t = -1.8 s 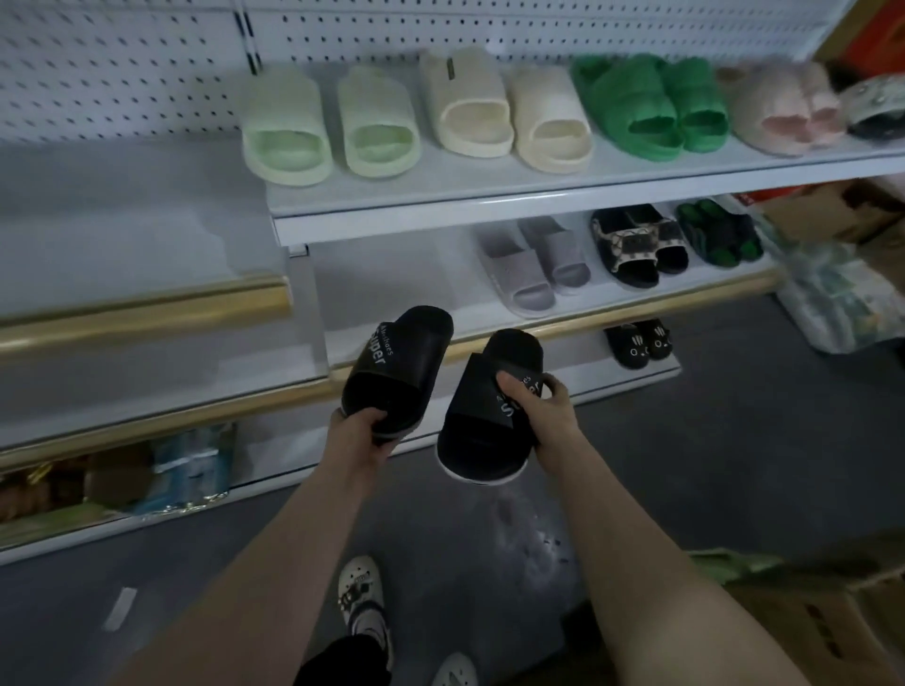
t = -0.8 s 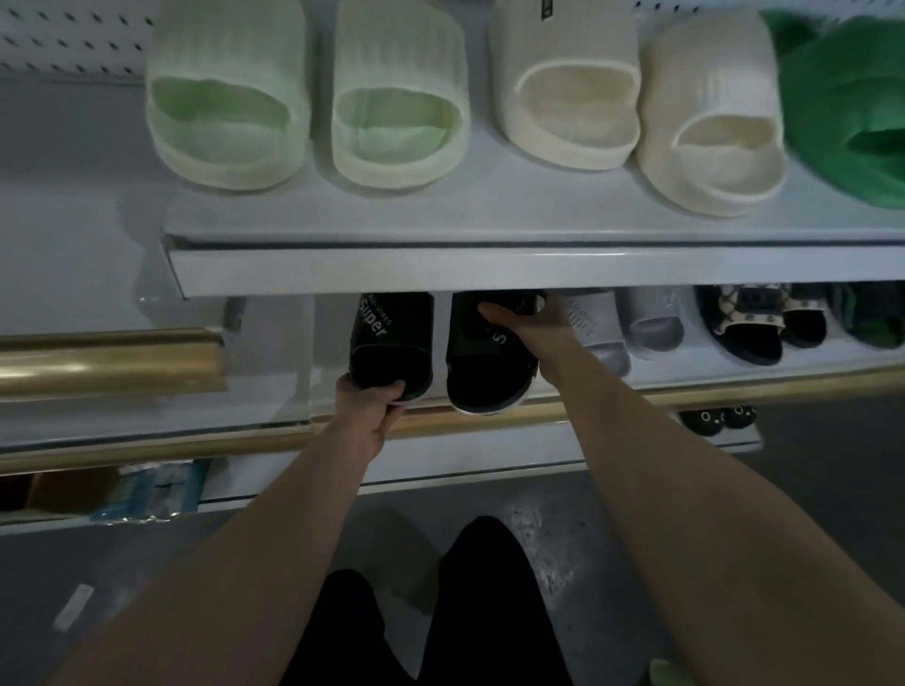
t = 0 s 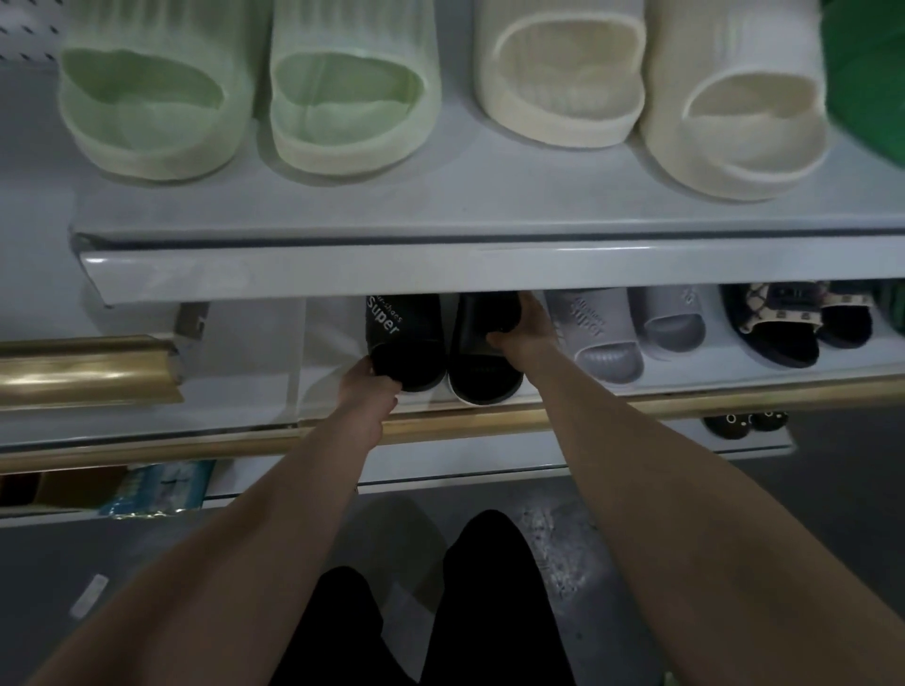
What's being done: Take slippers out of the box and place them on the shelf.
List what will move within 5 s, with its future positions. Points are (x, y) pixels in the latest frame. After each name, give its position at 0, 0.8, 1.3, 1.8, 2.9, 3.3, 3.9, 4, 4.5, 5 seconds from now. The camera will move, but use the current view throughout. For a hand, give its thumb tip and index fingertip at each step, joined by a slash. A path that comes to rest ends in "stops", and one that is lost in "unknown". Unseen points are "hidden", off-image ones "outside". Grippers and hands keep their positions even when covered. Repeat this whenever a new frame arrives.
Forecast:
black slide with white lettering: (406, 334) (419, 331) (419, 304) stops
black slide with white lettering: (485, 344) (502, 338) (497, 311) stops
left hand: (400, 387)/(385, 361) (443, 383)/(436, 359) (587, 499)/(594, 442) outside outside outside outside outside outside outside
right hand: (485, 341)/(507, 298) (526, 368)/(545, 321) (673, 563)/(726, 504) outside outside outside outside outside outside outside

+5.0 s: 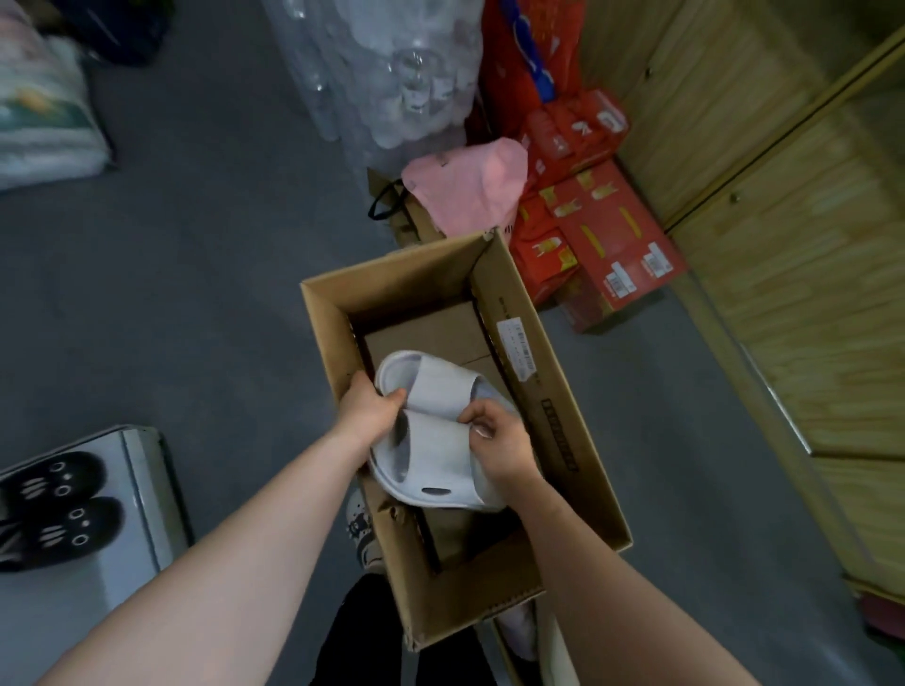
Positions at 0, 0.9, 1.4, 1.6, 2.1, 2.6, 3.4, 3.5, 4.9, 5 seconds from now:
light gray slide: (441, 388) (242, 535) outside outside hidden hidden hidden hidden outside outside
light gray slide: (436, 461) (387, 568) outside outside hidden hidden hidden hidden outside outside
left hand: (402, 385)/(383, 380) (193, 598)/(215, 596) outside outside outside unknown
right hand: (473, 435)/(458, 424) (445, 490)/(512, 437) outside outside outside unknown

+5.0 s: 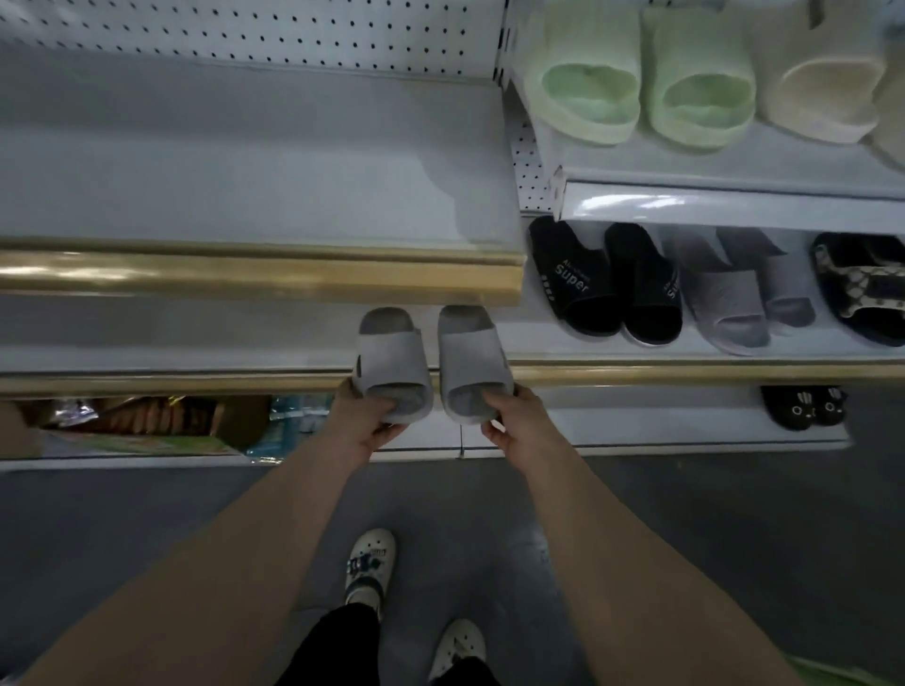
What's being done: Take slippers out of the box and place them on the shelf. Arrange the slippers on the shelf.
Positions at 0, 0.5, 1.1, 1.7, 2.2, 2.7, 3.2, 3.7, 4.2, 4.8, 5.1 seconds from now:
light gray slide: (392, 365) (392, 334) stops
light gray slide: (474, 364) (452, 334) stops
left hand: (396, 404)/(384, 378) (396, 369)/(369, 339) (486, 396)/(482, 371) (790, 596)/(792, 555) outside outside outside outside outside outside outside
right hand: (484, 396)/(489, 385) (461, 359)/(479, 340) (525, 408)/(533, 385) (809, 642)/(835, 611) outside outside outside outside outside outside outside

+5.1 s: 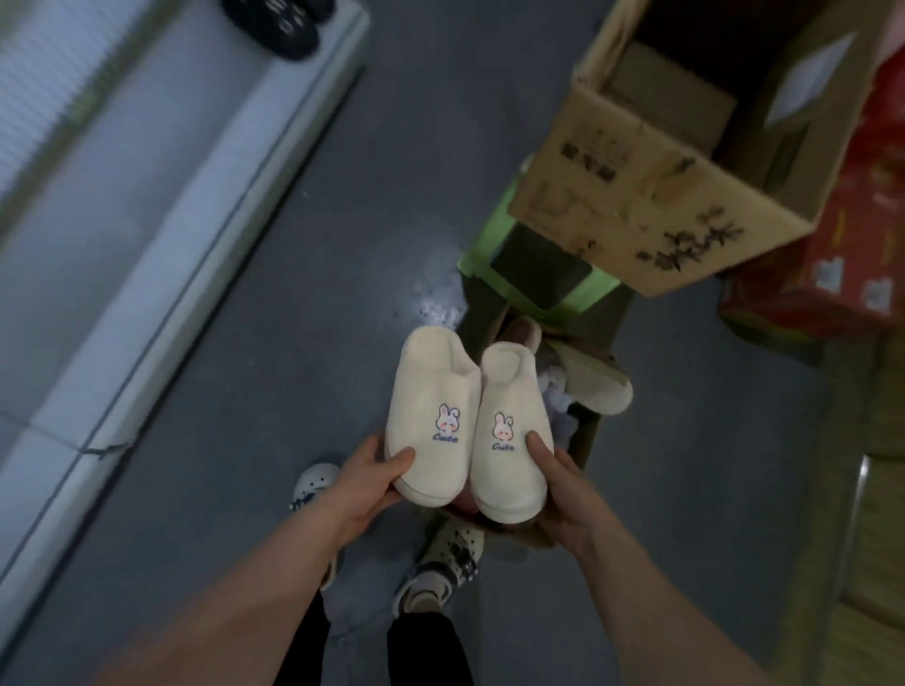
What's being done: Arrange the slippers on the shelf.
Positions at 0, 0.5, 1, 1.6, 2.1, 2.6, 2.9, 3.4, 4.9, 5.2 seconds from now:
cream bunny slipper: (433, 416) (27, 284) hidden hidden hidden hidden hidden hidden hidden hidden
cream bunny slipper: (509, 431) (185, 264) hidden hidden hidden hidden hidden hidden hidden hidden
left hand: (413, 450)/(406, 434) (14, 379)/(45, 336) unknown
right hand: (525, 441)/(511, 434) (202, 324)/(278, 262) unknown

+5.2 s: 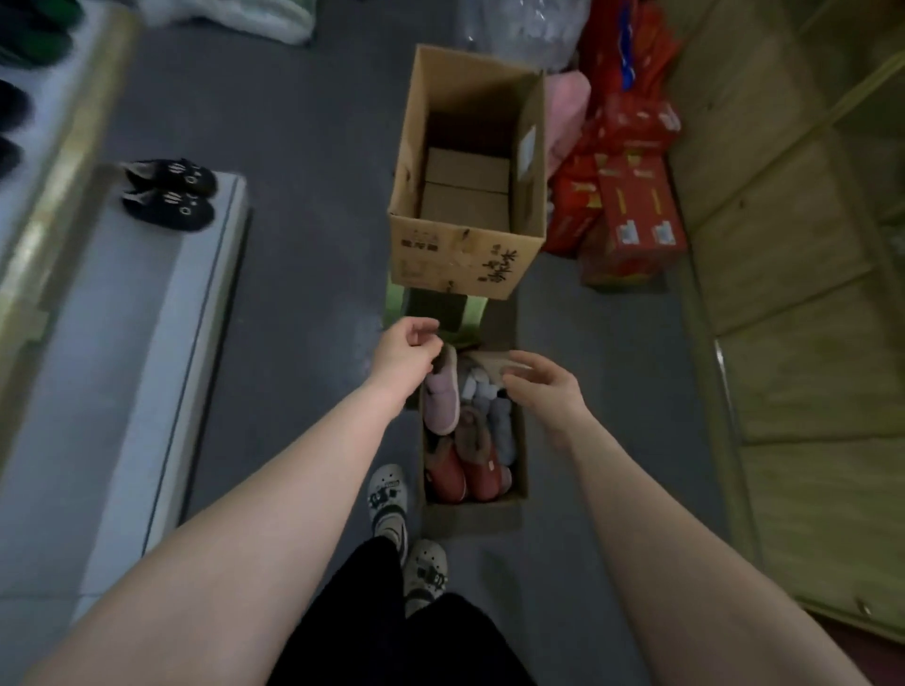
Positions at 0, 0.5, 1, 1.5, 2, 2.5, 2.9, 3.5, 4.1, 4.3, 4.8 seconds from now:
red fur-lined slipper: (445, 471) (445, 471) (445, 471) (452, 469) (447, 480) (453, 460) (470, 483) (465, 490) (449, 429) (433, 427) (318, 500)
red fur-lined slipper: (479, 457) (479, 457) (479, 457) (476, 451) (475, 453) (488, 457) (506, 473) (505, 476) (506, 421) (502, 405) (399, 447)
left hand: (436, 338)/(438, 324) (453, 384)/(457, 373) (465, 464)/(457, 443) (463, 456)/(451, 434) (446, 464)/(441, 451) (458, 458)/(457, 461) (476, 469)/(470, 446) (478, 454)/(462, 459) (466, 431)/(442, 405) (444, 431)/(416, 414) (314, 565)/(268, 534)
right hand: (506, 382)/(507, 361) (501, 415)/(506, 401) (489, 458)/(493, 443) (488, 460)/(493, 449) (481, 460)/(495, 451) (493, 462)/(500, 458) (512, 476)/(515, 469) (513, 475)/(511, 465) (518, 433)/(518, 421) (524, 415)/(516, 404) (428, 439)/(417, 404)

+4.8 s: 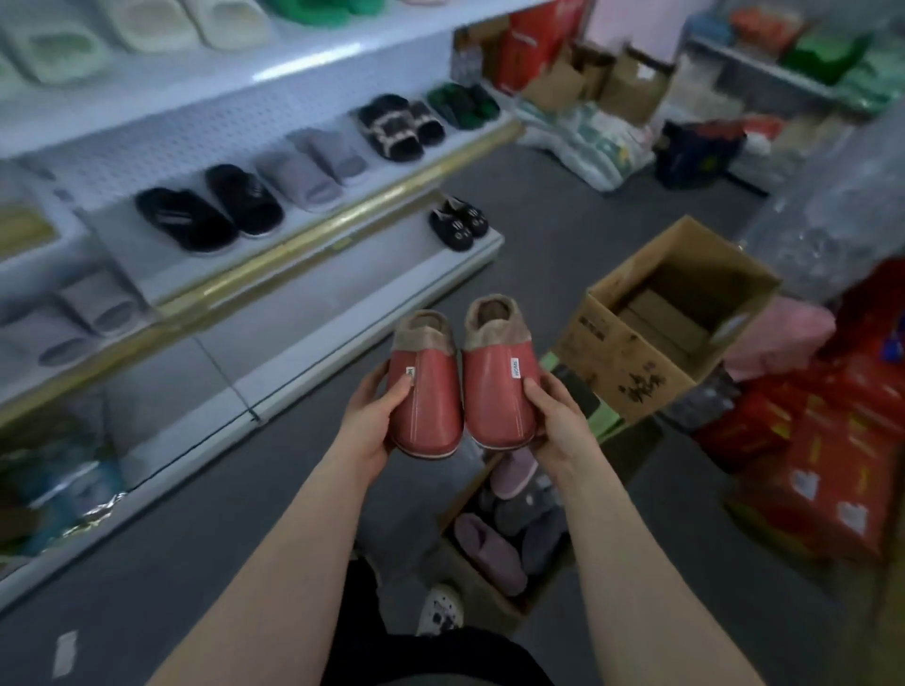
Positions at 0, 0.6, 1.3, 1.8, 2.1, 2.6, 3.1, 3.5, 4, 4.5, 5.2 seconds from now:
red fur-lined slipper: (424, 385) (106, 336) outside outside outside outside outside outside hidden hidden hidden
red fur-lined slipper: (501, 372) (161, 303) outside outside outside outside outside outside hidden hidden hidden
left hand: (415, 380)/(398, 363) (29, 337)/(32, 322) outside outside outside outside outside outside (102, 216)/(113, 200) (413, 321)/(421, 303) (549, 397)/(559, 388)
right hand: (520, 383)/(525, 370) (206, 306)/(228, 285) outside outside outside outside outside outside (176, 264)/(190, 236) (451, 374)/(472, 354) (570, 462)/(583, 458)

